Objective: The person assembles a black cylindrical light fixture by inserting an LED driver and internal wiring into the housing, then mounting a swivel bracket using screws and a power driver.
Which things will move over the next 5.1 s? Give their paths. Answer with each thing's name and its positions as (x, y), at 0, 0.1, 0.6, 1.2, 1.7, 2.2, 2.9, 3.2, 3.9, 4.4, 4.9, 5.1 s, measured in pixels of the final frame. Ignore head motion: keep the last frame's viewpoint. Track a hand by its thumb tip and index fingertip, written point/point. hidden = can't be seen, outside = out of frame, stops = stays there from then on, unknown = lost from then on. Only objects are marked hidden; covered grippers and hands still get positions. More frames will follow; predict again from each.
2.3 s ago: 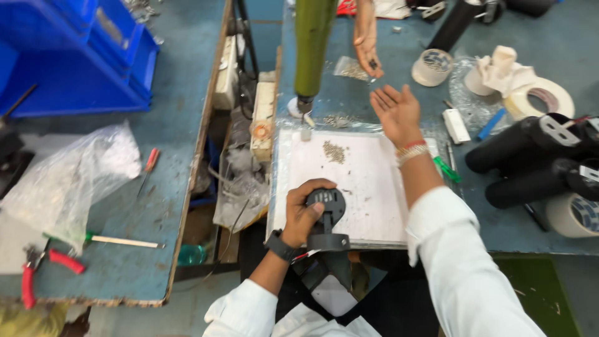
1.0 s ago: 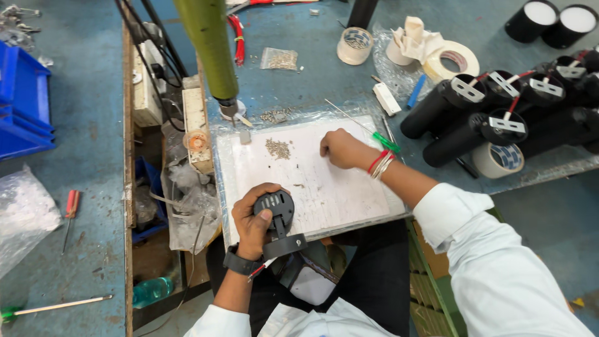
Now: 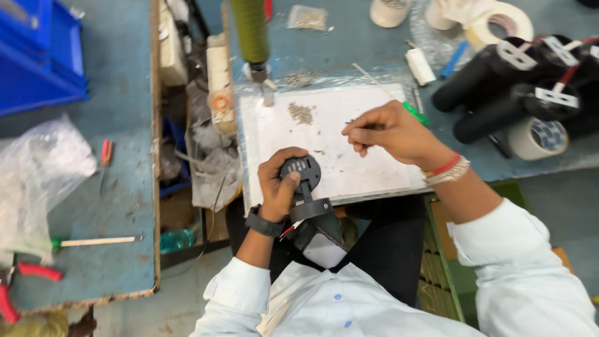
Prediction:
green hanging power driver: (250, 30) (250, 30) (250, 30) (250, 30) (238, 20) (313, 48) (344, 49) (332, 42) (262, 25) (220, 15) stops
left hand: (295, 176)/(301, 155) (293, 177)/(300, 156) (293, 180)/(286, 146) (296, 183)/(288, 149) (295, 176)/(302, 155) (294, 173)/(298, 153) (297, 173)/(299, 155) (299, 173)/(304, 154) (304, 173)/(308, 153) (326, 189)/(322, 165) (324, 185)/(323, 164) (327, 187)/(327, 173)
right hand: (354, 135)/(348, 135) (345, 146)/(337, 145) (297, 156)/(294, 159) (302, 159)/(301, 158) outside (380, 32)/(280, 51) (378, 79)/(286, 78) (379, 36)/(324, 35) (367, 135)/(369, 136) (328, 174)/(323, 174) (327, 171)/(336, 165) (334, 129)/(319, 84)

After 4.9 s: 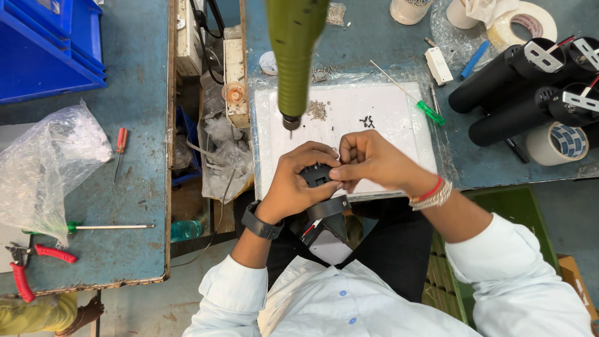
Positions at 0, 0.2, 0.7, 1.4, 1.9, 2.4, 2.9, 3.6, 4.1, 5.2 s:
green hanging power driver: (296, 47) (296, 47) (369, 57) (403, 72) (420, 66) (398, 98) (379, 71) (309, 67) stops
left hand: (335, 184)/(335, 163) (337, 187)/(338, 173) (333, 184)/(334, 170) (335, 183)/(331, 171) (337, 184)/(330, 172) (335, 183)/(327, 176) (334, 184)/(326, 174) (335, 185)/(332, 164) (338, 189)/(333, 167) (342, 194)/(323, 137)
right hand: (338, 170)/(347, 164) (348, 129)/(334, 83) (394, 67)/(349, 34) (460, 86)/(347, 62) (473, 89)/(346, 75) (456, 129)/(328, 108) (446, 120)/(343, 54) (376, 139)/(380, 130) (375, 132)/(378, 130) (345, 176)/(337, 177)

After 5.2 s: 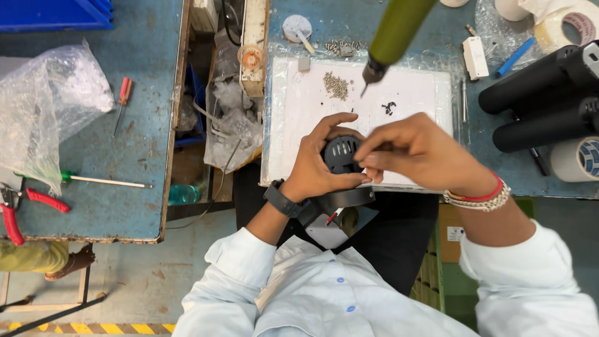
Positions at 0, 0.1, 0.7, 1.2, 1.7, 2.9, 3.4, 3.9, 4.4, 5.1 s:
green hanging power driver: (401, 28) (401, 28) (401, 28) (401, 28) (383, 32) (410, 69) (432, 72) (435, 87) (427, 15) outside
left hand: (366, 179)/(355, 116) (366, 180)/(355, 115) (362, 175)/(356, 114) (365, 174)/(358, 126) (362, 172)/(362, 142) (362, 172)/(358, 146) (363, 172)/(353, 158) (363, 172)/(352, 146) (359, 168)/(359, 138) (349, 150)/(362, 136)
right hand: (374, 161)/(365, 160) (352, 164)/(344, 164) (345, 168)/(340, 164) (344, 159)/(341, 154) (389, 33)/outside (500, 79)/(347, 60) (480, 134)/(342, 88) (457, 164)/(338, 111) (474, 40)/outside (351, 209)/(366, 169)

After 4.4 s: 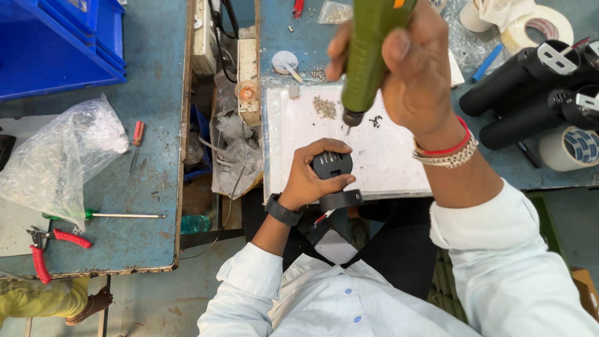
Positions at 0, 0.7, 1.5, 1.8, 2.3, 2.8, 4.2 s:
black light fixture with swivel bracket: (333, 172) (345, 180) (382, 182) (384, 182) (389, 198) (392, 206) (388, 210)
green hanging power driver: (373, 47) (279, 6) stops
left hand: (350, 180)/(347, 153) (339, 164)/(351, 151) (379, 205)/(372, 155) (393, 215)/(375, 166) (386, 237)/(370, 181) (378, 250)/(379, 192) (369, 247)/(375, 198)
right hand: (407, 62)/(360, 26) (346, 218)/(356, 180) (390, 198)/(412, 178) (403, 189)/(429, 157) (411, 189)/(419, 166) (413, 200)/(406, 172) (428, 186)/(422, 191)

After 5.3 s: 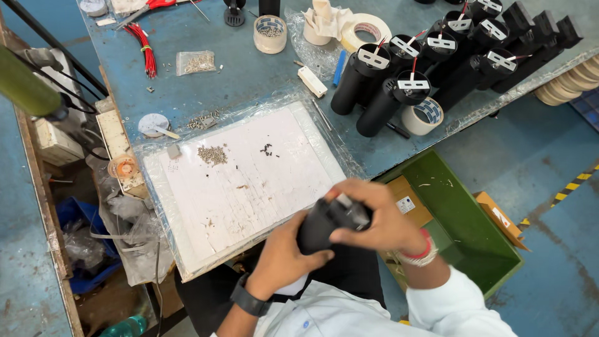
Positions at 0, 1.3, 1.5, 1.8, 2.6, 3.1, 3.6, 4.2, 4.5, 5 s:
black light fixture with swivel bracket: (328, 223) (384, 130) (384, 130) (384, 130) (384, 130) (384, 130) (384, 130) hidden hidden hidden
black cylindrical housing with wires: (270, 7) (270, 7) (270, 7) (270, 7) outside (280, 184) (223, 248) (223, 247) stops
left hand: (326, 257)/(313, 218) (211, 208)/(206, 201) (212, 210)/(207, 205) (206, 211)/(202, 209) (213, 213)/(211, 210) (271, 236)/(240, 202) (246, 257)/(220, 209) (229, 245)/(230, 216) (224, 239)/(225, 212) (223, 234)/(221, 207)
right hand: (334, 238)/(331, 196) (355, 115)/(369, 85) (291, 59)/(298, 38) (261, 17)/outside (288, 24)/(307, 27) (317, 206)/(295, 200) (284, 241)/(278, 206) (263, 217)/(264, 212) (263, 218)/(266, 216) (259, 207)/(264, 206)

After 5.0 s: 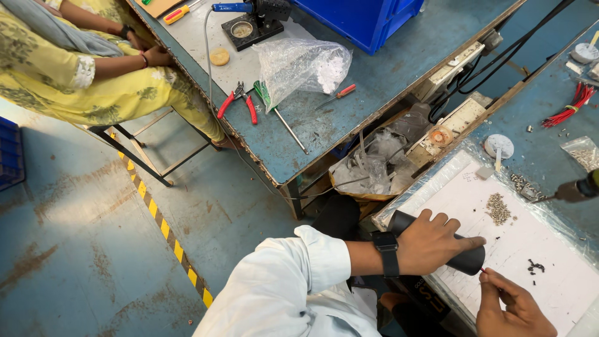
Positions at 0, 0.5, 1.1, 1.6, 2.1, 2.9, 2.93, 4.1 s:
black cylindrical housing with wires: (437, 243) (441, 241) (438, 233) (439, 221) (443, 217) stops
left hand: (453, 246)/(484, 240) (445, 249)/(486, 233) (447, 257)/(465, 226) (451, 243)/(465, 219) (465, 251)/(488, 240) (464, 265)/(474, 262) (465, 264)/(474, 262) (459, 266)/(476, 265)
right hand: (488, 275)/(490, 281) (490, 277)/(492, 284) (469, 277)/(473, 285) (469, 267)/(472, 269) (469, 260)/(471, 260) (482, 272)/(483, 274) stops

